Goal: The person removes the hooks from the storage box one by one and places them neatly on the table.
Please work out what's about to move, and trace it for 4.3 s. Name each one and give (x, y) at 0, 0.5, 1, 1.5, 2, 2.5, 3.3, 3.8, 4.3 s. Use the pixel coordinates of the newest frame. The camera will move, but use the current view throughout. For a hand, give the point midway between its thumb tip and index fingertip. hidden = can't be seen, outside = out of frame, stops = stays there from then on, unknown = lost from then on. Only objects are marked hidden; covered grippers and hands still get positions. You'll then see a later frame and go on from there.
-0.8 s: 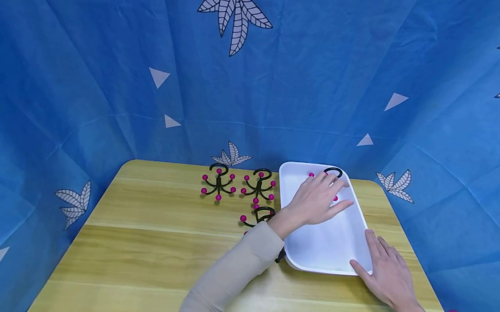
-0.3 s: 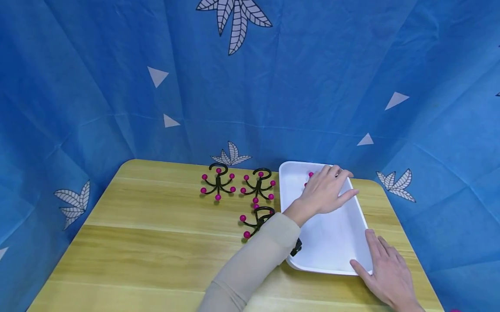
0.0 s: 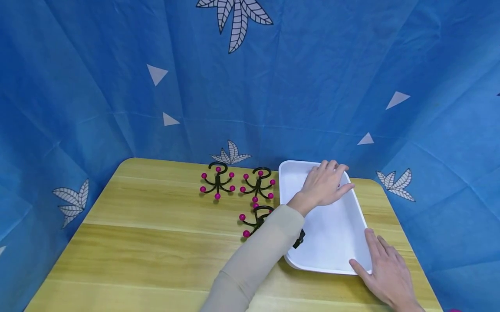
left hand: (351, 176) (344, 168) (338, 171) (335, 172) (334, 172) (334, 172) (336, 171) (342, 171) (336, 168)

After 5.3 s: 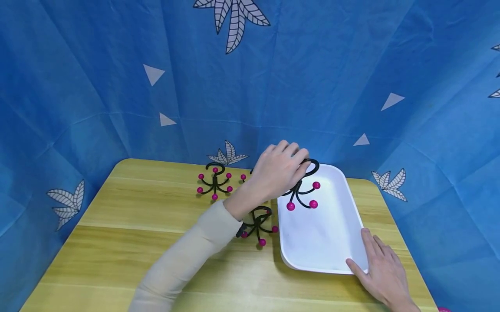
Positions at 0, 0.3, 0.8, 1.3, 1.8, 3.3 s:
black hook with pink ball tips: (298, 184) (286, 183) (276, 183) (250, 192) (229, 203) (206, 220)
left hand: (308, 162) (296, 159) (285, 159) (257, 168) (233, 179) (209, 204)

